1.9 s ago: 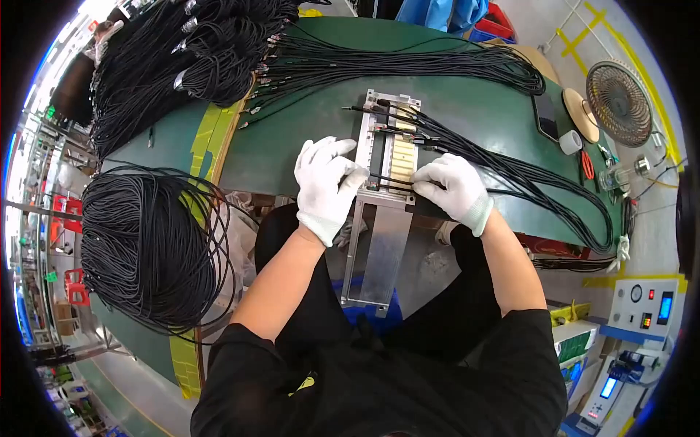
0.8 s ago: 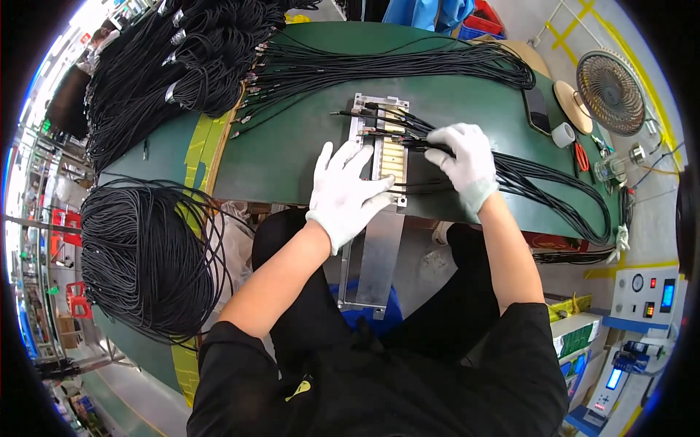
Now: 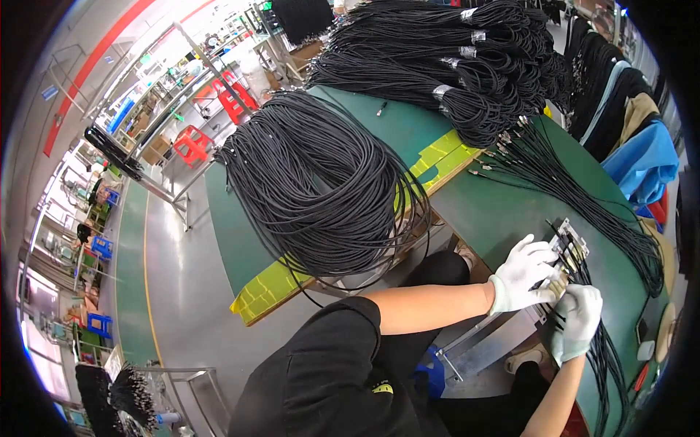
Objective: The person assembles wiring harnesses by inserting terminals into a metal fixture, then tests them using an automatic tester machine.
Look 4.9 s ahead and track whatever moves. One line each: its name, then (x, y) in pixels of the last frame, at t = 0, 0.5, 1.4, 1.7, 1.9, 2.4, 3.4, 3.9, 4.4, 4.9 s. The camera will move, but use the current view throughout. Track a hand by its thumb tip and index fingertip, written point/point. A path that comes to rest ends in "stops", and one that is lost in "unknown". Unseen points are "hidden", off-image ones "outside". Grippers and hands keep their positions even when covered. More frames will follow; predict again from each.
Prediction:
black cable with metal terminal: (567, 293) (567, 304) (572, 304) (573, 308) stops
black cable with metal terminal: hidden hidden hidden hidden (576, 285) (567, 294) (556, 293) (562, 296) (559, 298) hidden
left hand: (550, 298)/(550, 284) (540, 273)/(539, 263) (526, 262)/(532, 259) (531, 311)/(546, 294) (538, 307)/(544, 296) (534, 304)/(543, 296) (539, 278)/(539, 273) (530, 258)/(535, 254) (541, 292)/(551, 278) (542, 303)/(551, 292)
right hand: (570, 300)/(572, 294) (567, 310)/(571, 303) (556, 308)/(558, 307) (552, 308)/(556, 307) (576, 286)/(580, 282) (565, 300)/(570, 298) (549, 299)/(556, 293) (563, 301)/(567, 298) (558, 302)/(562, 300) (583, 291)/(587, 291)

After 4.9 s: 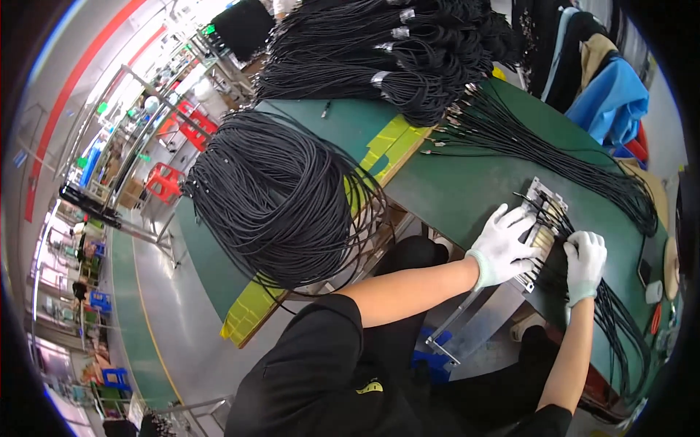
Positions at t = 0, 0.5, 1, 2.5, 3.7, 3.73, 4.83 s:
black cable with metal terminal: (569, 240) (554, 240) (530, 247) (546, 255) (542, 258) stops
left hand: (528, 267)/(535, 254) (508, 214)/(509, 201) (525, 241)/(522, 232) (505, 218)/(508, 218) (522, 263)/(532, 248) (522, 263)/(531, 249) (512, 212)/(510, 208)
right hand: (570, 246)/(574, 245) (559, 251)/(561, 241) (526, 258)/(533, 243) (552, 258)/(554, 256) (556, 244)/(561, 241) stops

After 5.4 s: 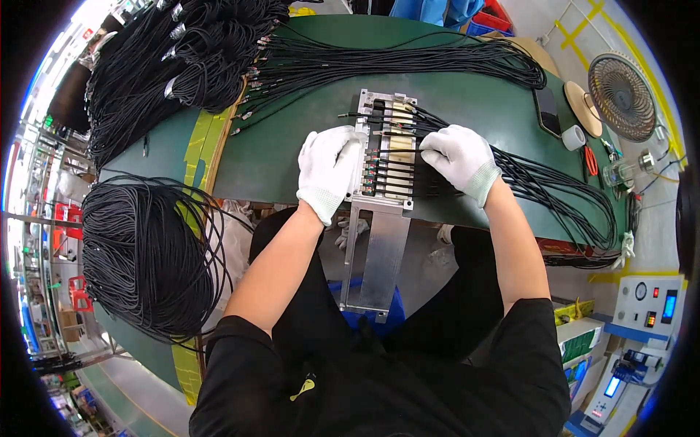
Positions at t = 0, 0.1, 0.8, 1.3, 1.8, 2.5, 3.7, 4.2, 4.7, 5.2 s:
black cable with metal terminal: hidden hidden (428, 136) (398, 157) (394, 156) (392, 155) (419, 147) (418, 155) stops
black cable with metal terminal: hidden hidden hidden hidden hidden hidden hidden (442, 103) (401, 144) (420, 139)
left hand: (356, 145)/(360, 139) (360, 148)/(365, 138) (391, 174)/(394, 154) (378, 157)/(371, 149) (380, 156)/(375, 156) (365, 147)/(367, 142) (381, 157)/(386, 134) (394, 162)/(397, 152) (383, 148)/(377, 141) (351, 133)/(349, 125)
right hand: (425, 154)/(426, 151) (425, 157)/(425, 153) (430, 138)/(434, 132) (395, 164)/(394, 147) (392, 168)/(394, 154) (396, 162)/(395, 151) (423, 148)/(425, 146) (435, 112)/(438, 106) (404, 147)/(404, 140) (423, 142)/(426, 139)

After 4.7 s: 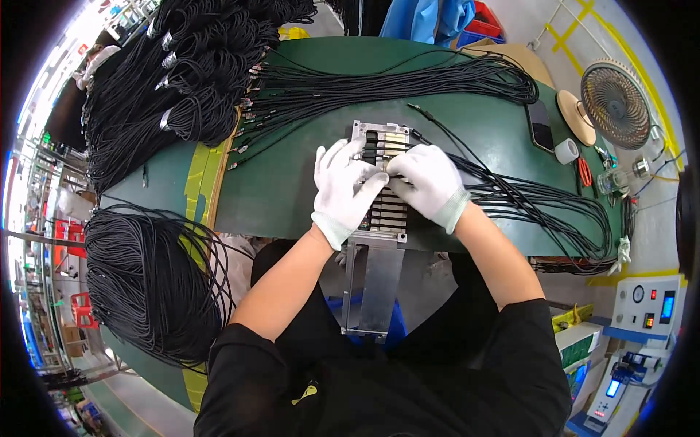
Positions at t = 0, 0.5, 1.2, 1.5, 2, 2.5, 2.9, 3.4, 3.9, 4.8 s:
black cable with metal terminal: (394, 175) (413, 167) (412, 172) stops
black cable with metal terminal: hidden hidden hidden (419, 155) (399, 172) (418, 161) (418, 151) (416, 152) (410, 160) (411, 158)
left hand: (376, 179)/(371, 172) (345, 165)/(343, 156) (386, 192)/(388, 167) (387, 192)/(390, 174) (384, 176)/(376, 169) (370, 163)/(364, 161) (369, 162)/(368, 150) (365, 160)/(366, 149) (353, 162)/(355, 148) (406, 188)/(404, 162)
right hand: (397, 178)/(397, 172) (416, 171)/(418, 167) (415, 175)/(418, 170) (419, 159)/(425, 154) (401, 180)/(399, 163) (430, 164)/(425, 158) (429, 152)/(425, 146) (427, 157)/(422, 149) (414, 163)/(413, 158) (425, 158)/(422, 150)

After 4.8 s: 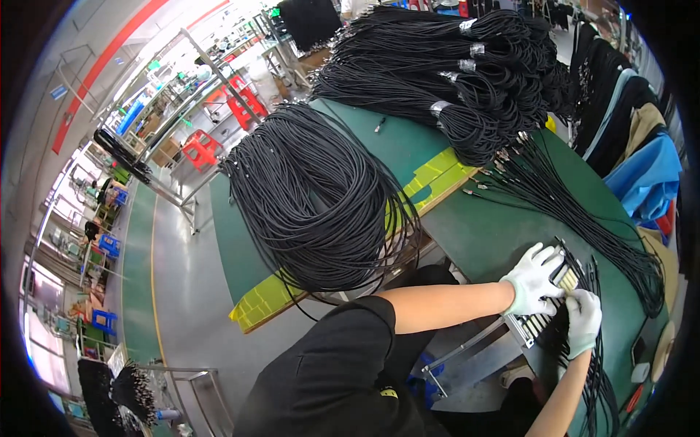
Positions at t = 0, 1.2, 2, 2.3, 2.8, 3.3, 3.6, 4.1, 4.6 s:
left hand: (549, 311)/(562, 293) (549, 263)/(546, 251) (551, 264)/(551, 250) (550, 260)/(552, 246) (540, 251)/(541, 248) (542, 262)/(547, 257) (545, 299)/(557, 284) (556, 280)/(554, 270) (559, 264)/(559, 249)

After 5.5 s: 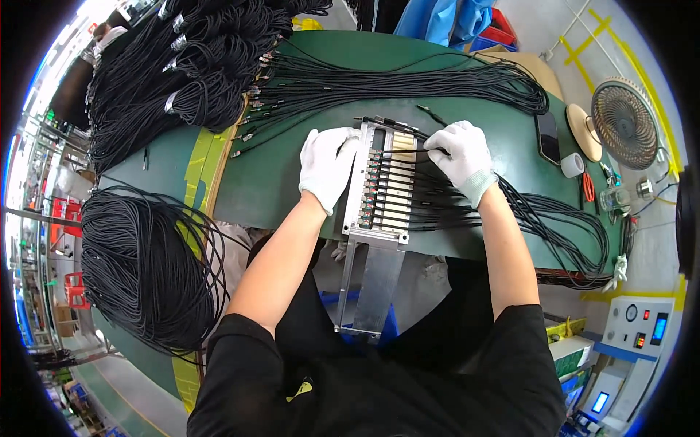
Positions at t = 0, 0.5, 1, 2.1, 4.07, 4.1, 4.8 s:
black cable with metal terminal: hidden hidden (429, 133) (399, 151) stops
left hand: (354, 141)/(356, 139) (393, 172)/(397, 146) (394, 169)/(396, 155) (383, 153)/(381, 148) stops
right hand: (432, 151)/(433, 148) (427, 156)/(428, 154) (431, 131)/(435, 131) (400, 162)/(404, 149) (392, 161)/(397, 148) (394, 159)/(400, 148) (402, 160)/(406, 151)

